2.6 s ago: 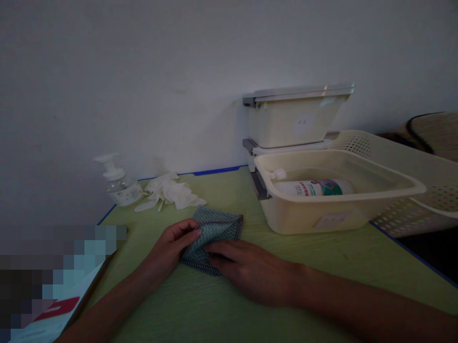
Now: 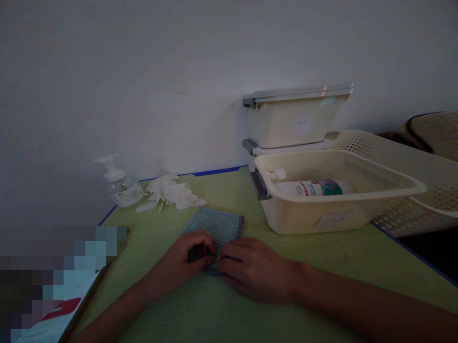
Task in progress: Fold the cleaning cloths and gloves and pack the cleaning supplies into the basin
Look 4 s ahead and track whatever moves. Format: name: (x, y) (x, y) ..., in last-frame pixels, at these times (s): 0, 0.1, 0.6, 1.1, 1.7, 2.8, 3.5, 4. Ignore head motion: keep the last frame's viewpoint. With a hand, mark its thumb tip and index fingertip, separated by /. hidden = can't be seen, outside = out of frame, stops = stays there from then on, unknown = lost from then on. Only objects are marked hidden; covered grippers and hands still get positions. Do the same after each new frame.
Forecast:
blue-green patterned cleaning cloth: (215, 237) (216, 237) (216, 237) (215, 237) (216, 239) (224, 259) stops
left hand: (212, 257)/(214, 259) (213, 257)/(213, 259) (213, 257)/(213, 259) (211, 259)/(212, 259) (211, 259)/(220, 230) (206, 262)/(214, 252) (214, 276)/(224, 263) (214, 301)/(228, 246)
right hand: (224, 269)/(223, 271) (224, 269)/(223, 271) (225, 270)/(223, 271) (227, 273)/(221, 273) (223, 278)/(225, 274) (244, 236)/(237, 239) (247, 290)/(224, 279) (242, 255)/(233, 253)

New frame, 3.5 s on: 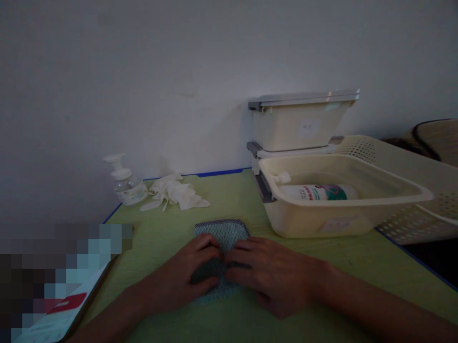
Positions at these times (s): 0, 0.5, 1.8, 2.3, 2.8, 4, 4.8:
blue-green patterned cleaning cloth: (223, 256) (225, 257) (218, 244) (218, 247) (220, 247) stops
left hand: (217, 277)/(228, 264) (217, 302)/(231, 247) (209, 255)/(209, 260) (209, 235)/(200, 249) (207, 233)/(207, 234) (206, 233)/(211, 232) (207, 239)/(219, 231)
right hand: (250, 292)/(228, 280) (245, 257)/(236, 255) (240, 244)/(238, 240) (236, 235)/(235, 235) (233, 237)/(234, 236) (232, 231)/(234, 227) (232, 234)/(228, 233)

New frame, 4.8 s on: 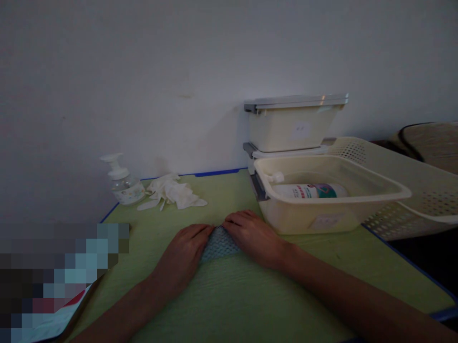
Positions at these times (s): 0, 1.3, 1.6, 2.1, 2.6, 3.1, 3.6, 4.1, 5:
left hand: (204, 237)/(216, 229) (223, 269)/(215, 230) (220, 268)/(217, 233) (218, 270)/(214, 232) (219, 269)/(204, 235) (189, 224)/(193, 228) (196, 230)/(199, 236) (197, 230)/(197, 238) (200, 238)/(202, 237)
right hand: (228, 232)/(224, 231) (213, 268)/(213, 224) (204, 306)/(202, 238) (219, 300)/(215, 236) (223, 287)/(222, 233) (226, 270)/(222, 232) (226, 270)/(221, 232) (224, 270)/(219, 233) (225, 269)/(218, 234)

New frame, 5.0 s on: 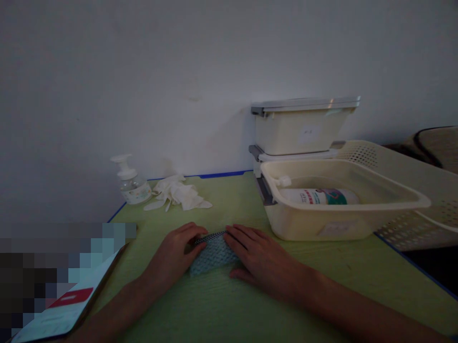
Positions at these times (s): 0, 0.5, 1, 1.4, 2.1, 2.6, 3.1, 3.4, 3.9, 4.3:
blue-green patterned cleaning cloth: (218, 251) (217, 251) (217, 252) (217, 252) (217, 252) (217, 252) (219, 251) (219, 250) (219, 237) (217, 239)
left hand: (204, 240)/(207, 240) (202, 240)/(201, 246) (203, 237)/(200, 246) (203, 237)/(205, 241) (203, 237)/(204, 246) (203, 243)/(219, 235) (216, 269)/(219, 229) (213, 265)/(219, 229) (207, 233)/(208, 234) (204, 227)/(201, 233)
right hand: (229, 273)/(223, 238) (229, 273)/(223, 238) (230, 273)/(223, 238) (230, 273)/(223, 238) (230, 273)/(223, 239) (230, 274)/(222, 238) (232, 259)/(223, 239) (240, 249)/(225, 238) (237, 235)/(234, 235) (233, 242)/(234, 236)

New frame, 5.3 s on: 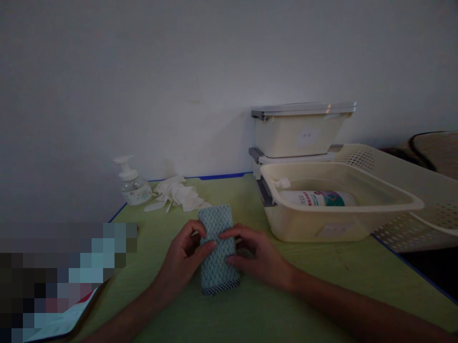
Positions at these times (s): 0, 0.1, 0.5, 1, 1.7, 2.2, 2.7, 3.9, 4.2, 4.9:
left hand: (214, 240)/(200, 236) (215, 242)/(206, 240) (217, 245)/(217, 236) (221, 255)/(220, 228) (219, 251)/(224, 231) (217, 245)/(218, 238) (215, 239)/(211, 235) (221, 260)/(215, 234) (222, 268)/(222, 239) (226, 269)/(224, 237)
right hand: (226, 260)/(218, 240) (226, 254)/(219, 241) (228, 250)/(224, 237) (230, 258)/(222, 222) (236, 253)/(219, 235) (235, 253)/(225, 237) (226, 261)/(222, 224) (226, 256)/(226, 236) (234, 258)/(229, 237) (228, 254)/(231, 239)

